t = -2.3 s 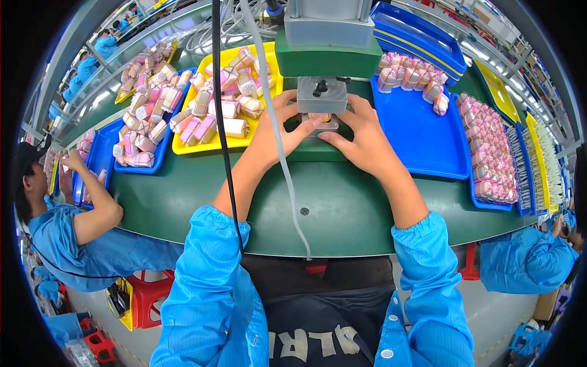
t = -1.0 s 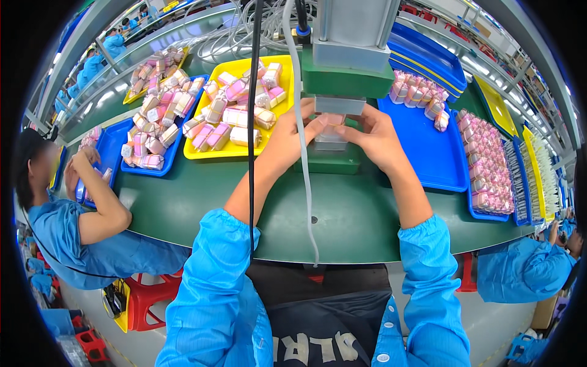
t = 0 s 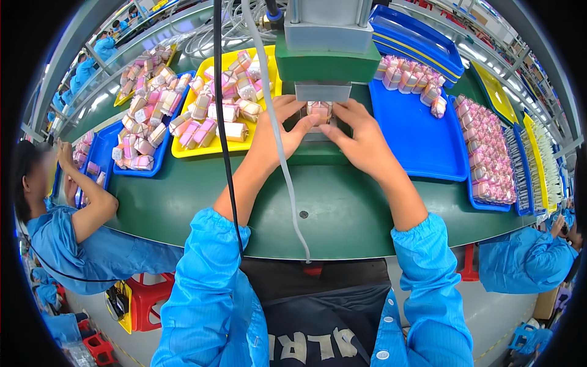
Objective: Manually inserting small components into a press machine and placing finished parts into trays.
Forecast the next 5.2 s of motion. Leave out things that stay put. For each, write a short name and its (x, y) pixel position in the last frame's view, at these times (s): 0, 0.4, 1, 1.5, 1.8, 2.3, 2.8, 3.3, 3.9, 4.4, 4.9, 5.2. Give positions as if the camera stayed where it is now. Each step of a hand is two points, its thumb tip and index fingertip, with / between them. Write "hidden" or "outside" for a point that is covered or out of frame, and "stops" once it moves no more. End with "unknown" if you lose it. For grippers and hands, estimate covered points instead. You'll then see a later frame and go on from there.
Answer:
pink wrapped component: (438, 106) (438, 106) (438, 106) (442, 108) (370, 98) (317, 112) (318, 121) (317, 122) (303, 109) hidden hidden hidden
pink wrapped component: (430, 94) (430, 94) (430, 94) (430, 94) (430, 94) (430, 94) (430, 94) (430, 94) (421, 93) (405, 82) (315, 107) (315, 111)
left hand: (316, 120)/(312, 101) (316, 122)/(316, 111) (310, 123)/(306, 108) (230, 83)/(202, 69) (256, 94)/(249, 69) (322, 118)/(317, 103) (322, 125)/(320, 111) (318, 123)/(318, 111) (308, 111)/(301, 95) (232, 86)/(204, 70) (318, 116)/(313, 97) (318, 120)/(312, 104)
right hand: (323, 129)/(325, 106) (320, 141)/(323, 110) (378, 100)/(391, 79) (441, 105)/(452, 107) (377, 108)/(383, 90) (323, 123)/(327, 103) (322, 142)/(323, 110) (324, 144)/(324, 111) (409, 94)/(438, 79) (397, 96)/(404, 87) (324, 120)/(328, 100) (324, 126)/(325, 104)

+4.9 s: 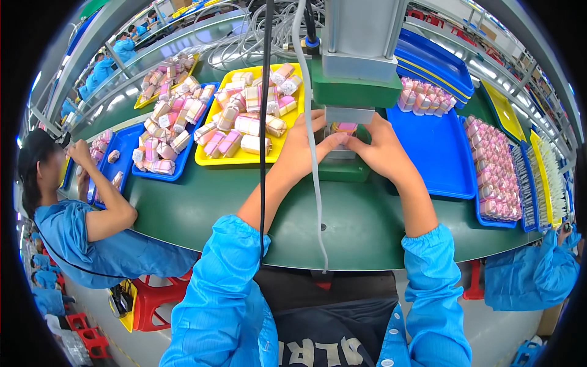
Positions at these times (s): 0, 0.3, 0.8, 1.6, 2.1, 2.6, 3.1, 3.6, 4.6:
pink wrapped component: (344, 129) (343, 132) (341, 141) hidden hidden hidden hidden hidden hidden
pink wrapped component: hidden hidden hidden (408, 101) (359, 132) (341, 132) (340, 141) (312, 114) hidden
pink wrapped component: hidden hidden hidden hidden (419, 106) (419, 106) (419, 106) (419, 105) (342, 132)
left hand: (340, 136)/(336, 118) (339, 139)/(334, 124) (337, 145)/(336, 129) (269, 104)/(240, 88) (319, 122)/(317, 104) (339, 135)/(336, 120) (339, 143)/(339, 130) (319, 117)/(316, 108) (342, 140)/(339, 124)
right hand: (345, 140)/(349, 121) (344, 145)/(346, 124) (339, 159)/(341, 130) (405, 108)/(411, 92) (353, 135)/(356, 120) (338, 139)/(344, 124) (339, 161)/(342, 131) (419, 109)/(427, 91) (345, 147)/(345, 127)

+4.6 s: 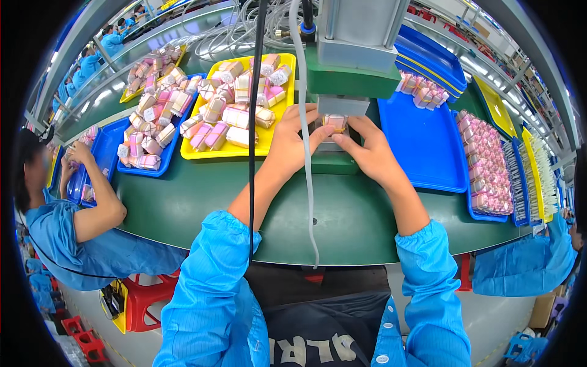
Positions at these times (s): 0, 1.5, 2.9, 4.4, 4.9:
pink wrapped component: hidden (351, 126) (331, 133) hidden hidden
left hand: (334, 131)/(330, 115) (291, 109)/(282, 81) (331, 135)/(328, 121) (328, 135)/(323, 118) (331, 137)/(328, 120)
right hand: (336, 139)/(336, 118) (359, 124)/(362, 95) (332, 149)/(333, 120) (333, 153)/(338, 122) (334, 154)/(335, 123)

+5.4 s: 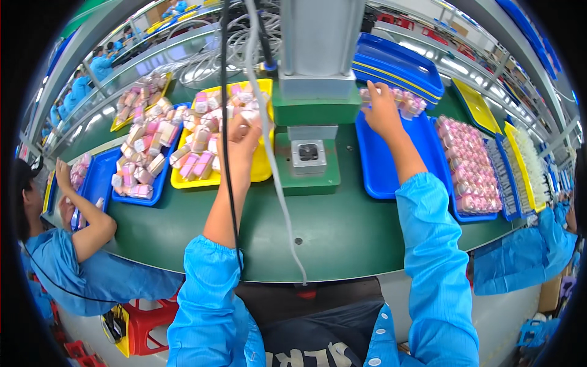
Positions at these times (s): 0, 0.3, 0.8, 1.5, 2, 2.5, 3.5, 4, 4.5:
pink wrapped component: (367, 96) (351, 110) (307, 148) (307, 152) (309, 158) (311, 158) hidden hidden hidden
pink wrapped component: (407, 112) (407, 112) (407, 112) (407, 112) (407, 112) (407, 112) (340, 139) (306, 148) (306, 158)
left hand: (259, 129)/(255, 118) (236, 125)/(191, 115) (298, 142)/(300, 135) (303, 155)/(301, 143) (303, 159)/(302, 145) (306, 159)/(302, 143) (277, 139)/(271, 121) (306, 150)/(304, 138) (308, 159)/(309, 147)
right hand: (364, 106)/(366, 85) (366, 104)/(366, 92) (308, 152)/(311, 136) (309, 170)/(310, 143) (310, 173)/(309, 145) (312, 174)/(311, 144) (340, 140)/(346, 118) (309, 155)/(310, 138) (309, 173)/(309, 146)

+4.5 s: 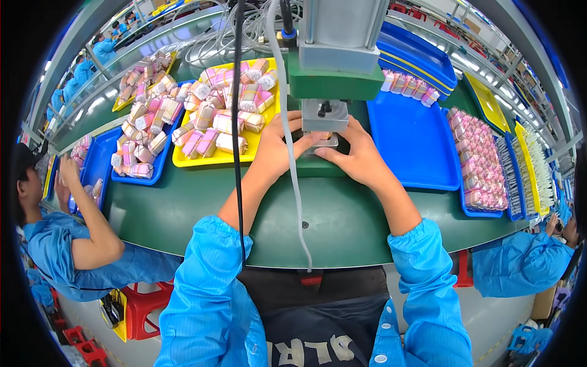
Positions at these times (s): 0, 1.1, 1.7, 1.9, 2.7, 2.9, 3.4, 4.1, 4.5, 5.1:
pink wrapped component: (429, 97) (429, 97) (431, 96) (433, 94) (323, 132) (323, 137) (324, 129) hidden hidden hidden
pink wrapped component: (419, 91) (419, 91) (419, 91) (419, 91) (419, 91) (419, 91) (419, 91) (419, 92) (322, 127) (322, 138)
left hand: (320, 139)/(320, 127) (322, 141)/(314, 122) (236, 98)/(216, 88) (258, 106)/(230, 83) (321, 136)/(319, 121) (321, 140)/(320, 126) (316, 139)/(310, 124) (259, 107)/(233, 82) (303, 118)/(303, 107) (321, 140)/(320, 122)
right hand: (319, 154)/(320, 126) (321, 156)/(325, 123) (422, 93)/(436, 89) (420, 93)/(432, 85) (324, 151)/(323, 126) (321, 153)/(322, 124) (337, 145)/(342, 112) (409, 97)/(416, 89) (321, 130)/(325, 111) (321, 156)/(323, 126)

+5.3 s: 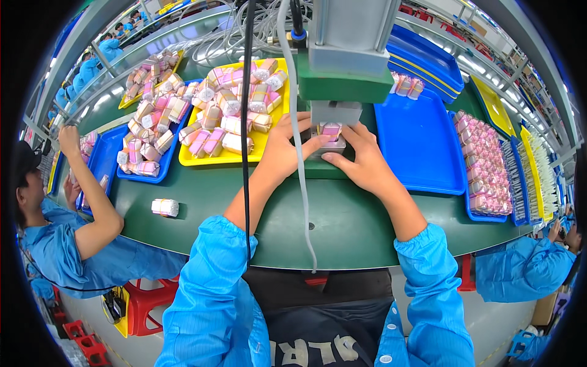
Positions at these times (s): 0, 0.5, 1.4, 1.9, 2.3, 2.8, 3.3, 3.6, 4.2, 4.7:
pink wrapped component: (330, 132) (328, 140) (289, 99) hidden hidden hidden hidden hidden hidden hidden
white and pink wrapped component: (165, 207) (165, 207) (165, 207) (166, 210) (185, 192) (318, 127) (328, 127) (329, 130) (327, 130) (329, 137)
left hand: (326, 142)/(324, 125) (325, 142)/(323, 127) (292, 101)/(289, 95) (164, 197)/(170, 170) (198, 201)/(191, 176) (326, 130)/(317, 110) (325, 136)/(318, 119) (326, 137)/(322, 122) stops
right hand: (328, 159)/(330, 126) (329, 160)/(330, 127) (338, 148)/(346, 116) (343, 146)/(355, 114) (344, 141)/(357, 111) (336, 142)/(340, 112) (335, 141)/(335, 122) (332, 152)/(333, 123) stops

